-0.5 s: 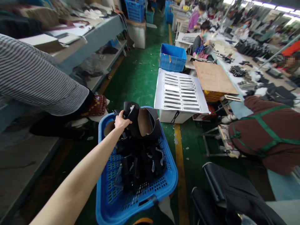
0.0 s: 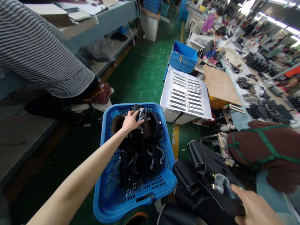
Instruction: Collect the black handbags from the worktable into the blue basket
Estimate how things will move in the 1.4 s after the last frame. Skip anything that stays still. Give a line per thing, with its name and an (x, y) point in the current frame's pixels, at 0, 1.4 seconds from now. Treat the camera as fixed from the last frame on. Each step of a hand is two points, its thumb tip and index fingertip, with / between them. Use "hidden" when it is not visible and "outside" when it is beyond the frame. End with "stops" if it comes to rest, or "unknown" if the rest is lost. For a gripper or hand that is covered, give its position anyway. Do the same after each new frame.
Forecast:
bunch of black handbags: (205, 187) (135, 168)
left hand: (144, 120)/(139, 112) (124, 179)/(122, 172)
right hand: (244, 218)/(229, 195) (162, 159)/(165, 152)

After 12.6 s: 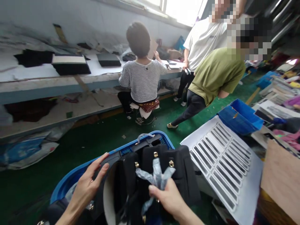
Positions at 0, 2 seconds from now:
bunch of black handbags: (154, 182) (146, 154)
left hand: (111, 167)/(111, 155) (76, 192)/(71, 175)
right hand: (151, 186)/(153, 188) (145, 162)/(142, 157)

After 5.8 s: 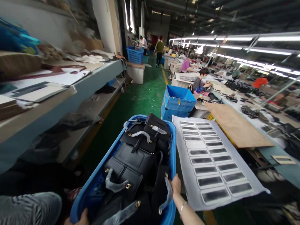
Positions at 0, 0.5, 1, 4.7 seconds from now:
blue plastic basket: (129, 175) (135, 115) (134, 90) (148, 53)
right hand: (169, 176)/(172, 176) (159, 124)/(161, 125) (151, 97)/(153, 98) (152, 54)/(152, 55)

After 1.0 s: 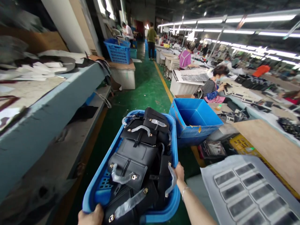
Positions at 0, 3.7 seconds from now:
blue plastic basket: (134, 169) (138, 50)
right hand: (172, 166)/(175, 166) (143, 49)/(143, 50)

